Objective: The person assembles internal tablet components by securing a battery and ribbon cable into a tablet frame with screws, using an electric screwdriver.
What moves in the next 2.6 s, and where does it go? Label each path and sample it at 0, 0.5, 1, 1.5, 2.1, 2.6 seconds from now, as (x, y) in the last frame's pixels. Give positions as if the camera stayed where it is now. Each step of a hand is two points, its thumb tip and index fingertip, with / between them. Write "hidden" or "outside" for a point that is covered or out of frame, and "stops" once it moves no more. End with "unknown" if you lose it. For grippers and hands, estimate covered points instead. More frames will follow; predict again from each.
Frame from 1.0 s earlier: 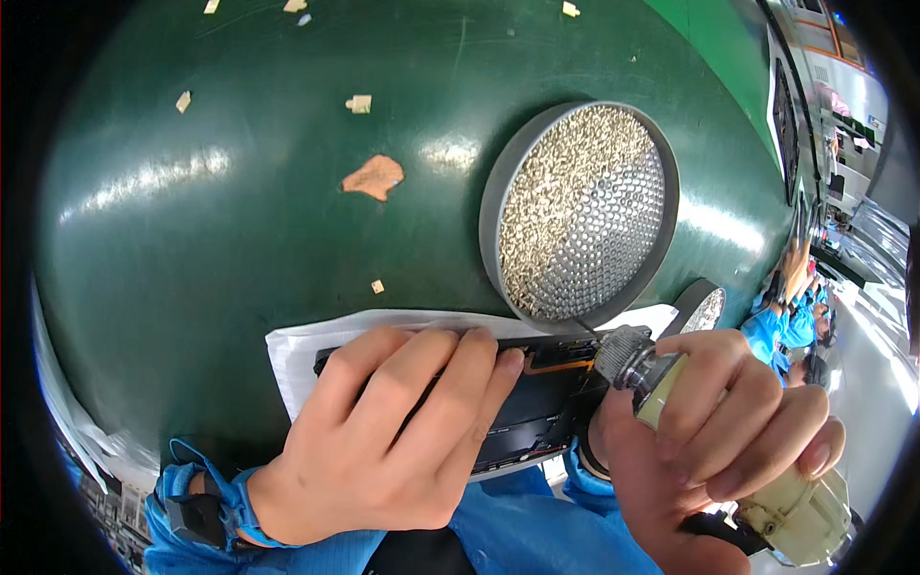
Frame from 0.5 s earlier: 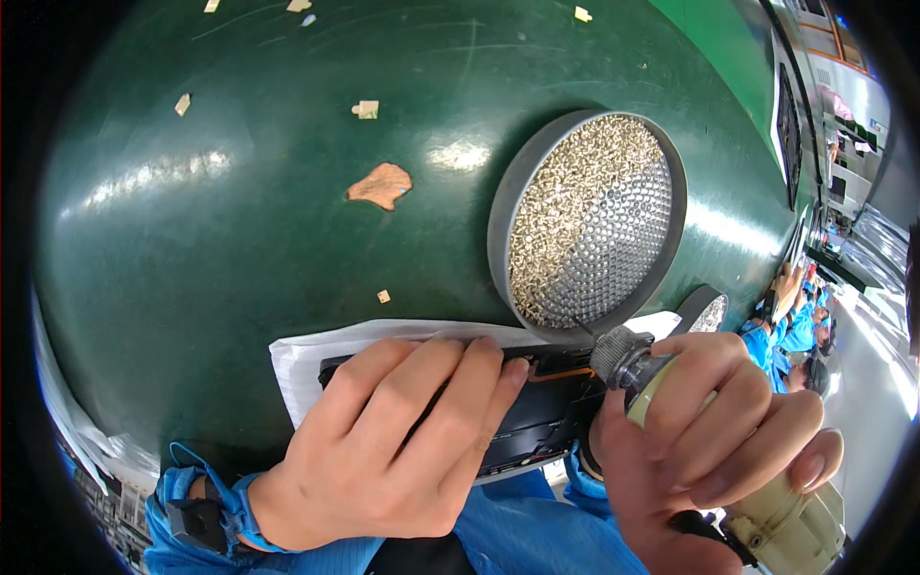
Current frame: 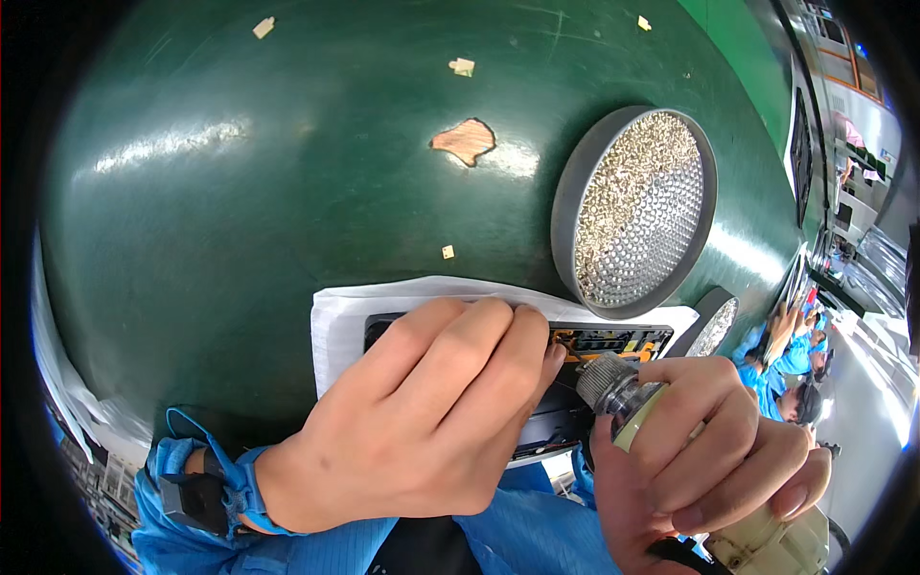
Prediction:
beige electric screwdriver: (690, 467) (685, 470) (754, 422) (869, 394) stops
black tablet frame on white sheet: (525, 391) (531, 393) (524, 422) (507, 409) hidden hidden
black tablet frame on white sheet: (801, 155) (801, 155) (801, 155) (801, 155) (801, 155) (768, 171)
left hand: (528, 374)/(544, 330) (514, 378)/(532, 342) (356, 429)/(374, 366) (310, 391)/(274, 340) (247, 242)/(226, 189) (345, 304)/(364, 240)
right hand: outside/(834, 502) outside/(817, 532) (746, 528)/(826, 401) (631, 398)/(634, 402) unknown

